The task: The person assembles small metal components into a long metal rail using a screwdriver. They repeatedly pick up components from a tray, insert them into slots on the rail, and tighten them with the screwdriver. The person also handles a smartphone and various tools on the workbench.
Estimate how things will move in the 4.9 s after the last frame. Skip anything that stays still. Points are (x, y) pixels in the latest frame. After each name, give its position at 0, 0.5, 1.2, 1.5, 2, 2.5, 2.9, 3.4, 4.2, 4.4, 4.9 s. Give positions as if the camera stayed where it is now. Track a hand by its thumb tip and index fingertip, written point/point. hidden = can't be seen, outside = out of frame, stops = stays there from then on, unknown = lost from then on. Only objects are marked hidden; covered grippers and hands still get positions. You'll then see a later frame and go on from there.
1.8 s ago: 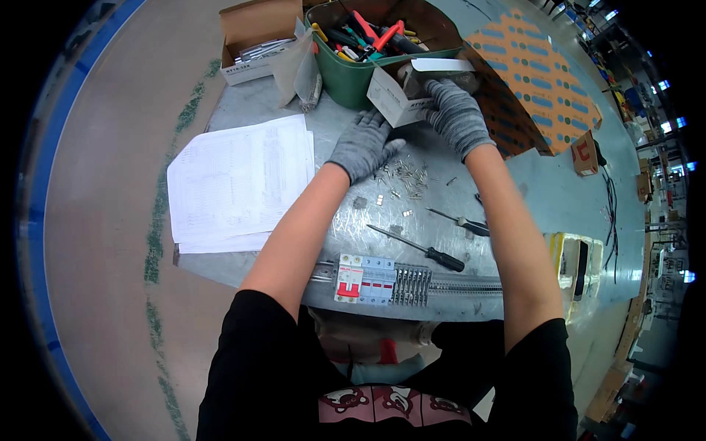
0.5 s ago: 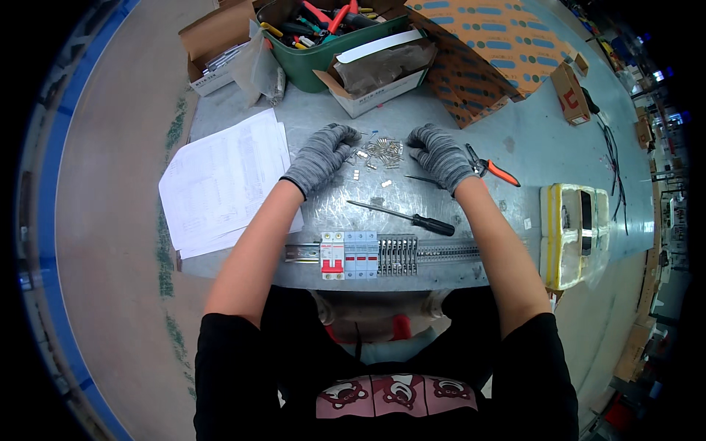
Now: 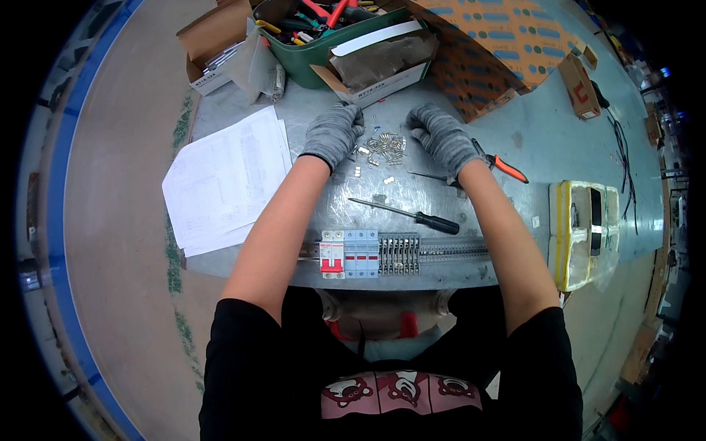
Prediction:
left hand: (359, 126)/(356, 120) (350, 139)/(350, 133) (401, 227)/(403, 217) (403, 228)/(401, 219) (409, 235)/(404, 215) (412, 237)/(405, 220) (418, 255)/(415, 233) (415, 262)/(416, 238) (415, 253)/(419, 232) (419, 248)/(419, 227) (355, 198)/(333, 139)
right hand: (415, 130)/(412, 124) (400, 131)/(394, 120) (467, 205)/(466, 199) (454, 245)/(455, 236) (434, 257)/(436, 241) (435, 258)/(438, 242) (458, 229)/(464, 224) (476, 226)/(478, 219) (517, 233)/(516, 224) (511, 227)/(509, 219) (442, 148)/(438, 123)

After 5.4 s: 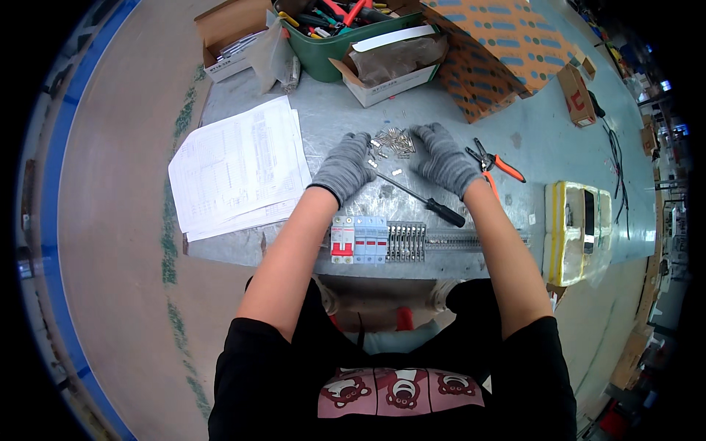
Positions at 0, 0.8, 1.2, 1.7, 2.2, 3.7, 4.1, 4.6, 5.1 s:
bunch of small metal components: (394, 142) (370, 144) (376, 127) (384, 107) (462, 134) hidden hidden hidden hidden
left hand: (374, 173)/(366, 136) (359, 137)/(358, 119) (338, 122)/(332, 111) (341, 120)/(336, 110) (310, 126)/(307, 115) (310, 129)/(311, 114) (316, 133)/(317, 125) (321, 137)/(324, 128) (320, 140)/(322, 131)
right hand: (414, 162)/(412, 128) (361, 164)/(368, 113) (360, 151)/(368, 140) (371, 104)/(376, 105) (470, 108)/(468, 120) (599, 197)/(592, 192) (603, 190)/(589, 187) (602, 200)/(602, 194) (614, 194)/(594, 185)

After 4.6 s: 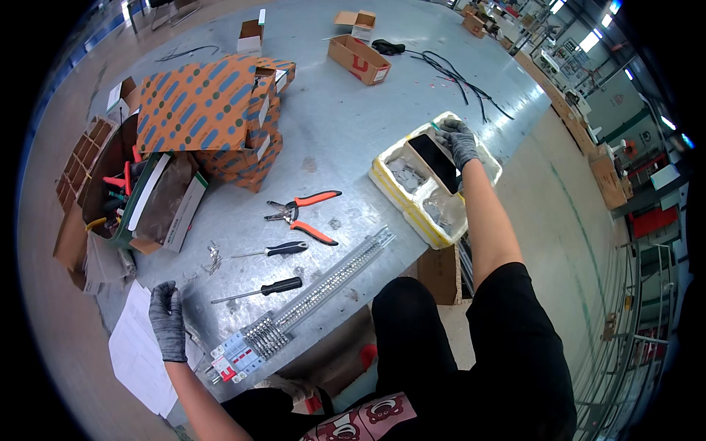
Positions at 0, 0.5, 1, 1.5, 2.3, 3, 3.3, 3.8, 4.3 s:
handful of small metal clips and screws: (212, 259) (212, 259) (212, 259) (212, 259) (212, 259) (205, 265) (187, 271) (181, 285) (181, 285)
left hand: (174, 294)/(171, 286) (177, 296)/(174, 287) (178, 298)/(175, 290) (183, 308)/(180, 298) (208, 281)/(193, 263) (212, 264)/(203, 252) (202, 267)/(200, 254) (192, 268)/(191, 259) (210, 262)/(205, 255)
right hand: (448, 124)/(444, 118) (452, 109)/(431, 119) (455, 127)/(449, 123) (472, 107)/(438, 112) (390, 154)/(391, 128) (224, 267)/(214, 244) (212, 268)/(207, 250) (208, 240)/(208, 237) (247, 226)/(243, 222)

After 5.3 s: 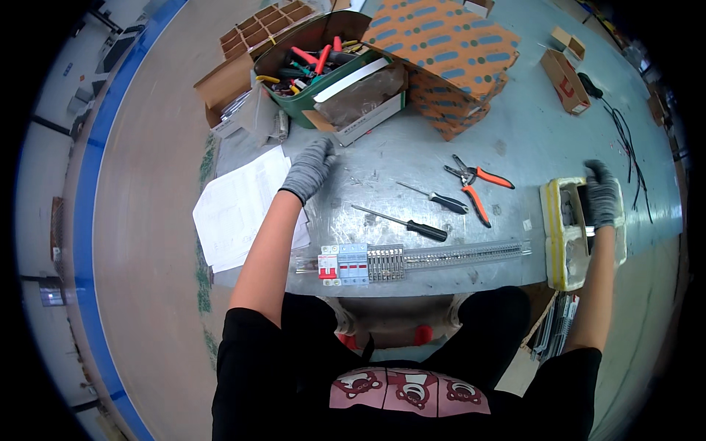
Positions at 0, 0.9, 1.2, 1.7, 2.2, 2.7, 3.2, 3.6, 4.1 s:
handful of small metal clips and screws: (355, 167) (355, 167) (353, 164) (336, 168) (316, 170) (295, 172) (254, 172) (289, 193) (293, 186)
left hand: (333, 157)/(329, 150) (363, 182)/(354, 151) (371, 172)/(368, 156) (357, 167)/(354, 155) (334, 160)/(344, 152) (307, 156)/(320, 148) (265, 159)/(271, 148) (313, 171)/(323, 164) (312, 167)/(323, 159)
right hand: (591, 172)/(588, 163) (395, 173)/(386, 150) (379, 175)/(377, 152) (375, 162)/(372, 157) (339, 175)/(339, 162) (383, 169)/(377, 153) (379, 181)/(370, 170) (373, 175)/(364, 166) (360, 139)/(360, 132)

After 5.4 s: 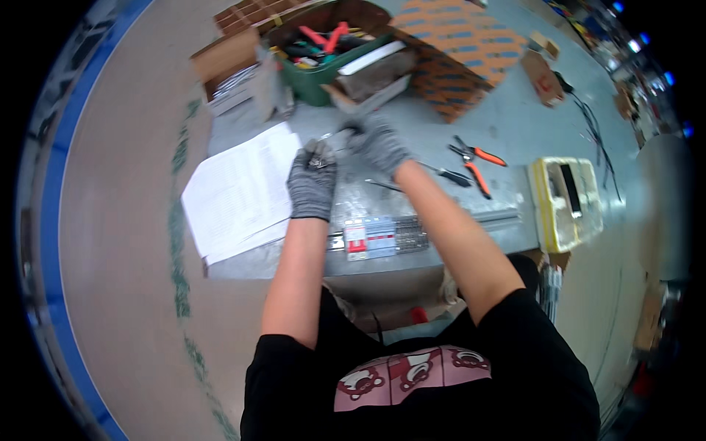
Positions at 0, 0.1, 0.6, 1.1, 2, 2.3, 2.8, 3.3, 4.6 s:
handful of small metal clips and screws: (320, 159) (303, 161) (278, 157) (407, 153) (568, 170) hidden hidden hidden hidden
left hand: (301, 147)/(311, 140) (284, 151)/(294, 142) (262, 152)/(269, 140) (355, 159)/(369, 153) (572, 169)/(565, 168) (560, 175)/(558, 178) (563, 179)/(565, 185) (564, 166)/(563, 166) (563, 170)/(559, 173)
right hand: (344, 135)/(342, 131) (359, 130)/(356, 127) (328, 151)/(328, 140) (403, 168)/(398, 158) (566, 212)/(577, 201) (548, 235)/(554, 213) (531, 245)/(526, 231) (530, 246)/(523, 228) (528, 240)/(521, 232)

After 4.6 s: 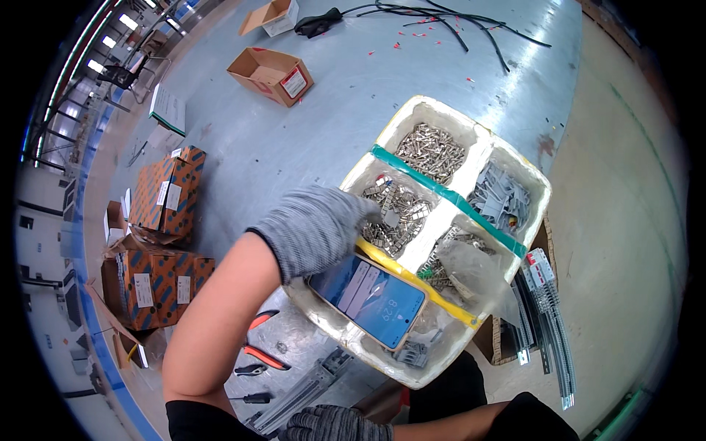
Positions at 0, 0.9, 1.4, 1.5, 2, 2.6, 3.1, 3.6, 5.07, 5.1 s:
left hand: (356, 226)/(369, 220) (332, 235)/(344, 228) (362, 192)/(375, 183) (354, 210)/(363, 196) (384, 184)/(391, 168) (363, 193)/(386, 181) (362, 186)/(370, 176) (360, 190)/(369, 175) (372, 206)/(367, 190) (370, 204)/(366, 190)
right hand: outside/(297, 432) outside/(285, 435) outside/(290, 428) outside/(286, 440) outside outside outside outside (296, 429)/(276, 413) (299, 429)/(278, 412)

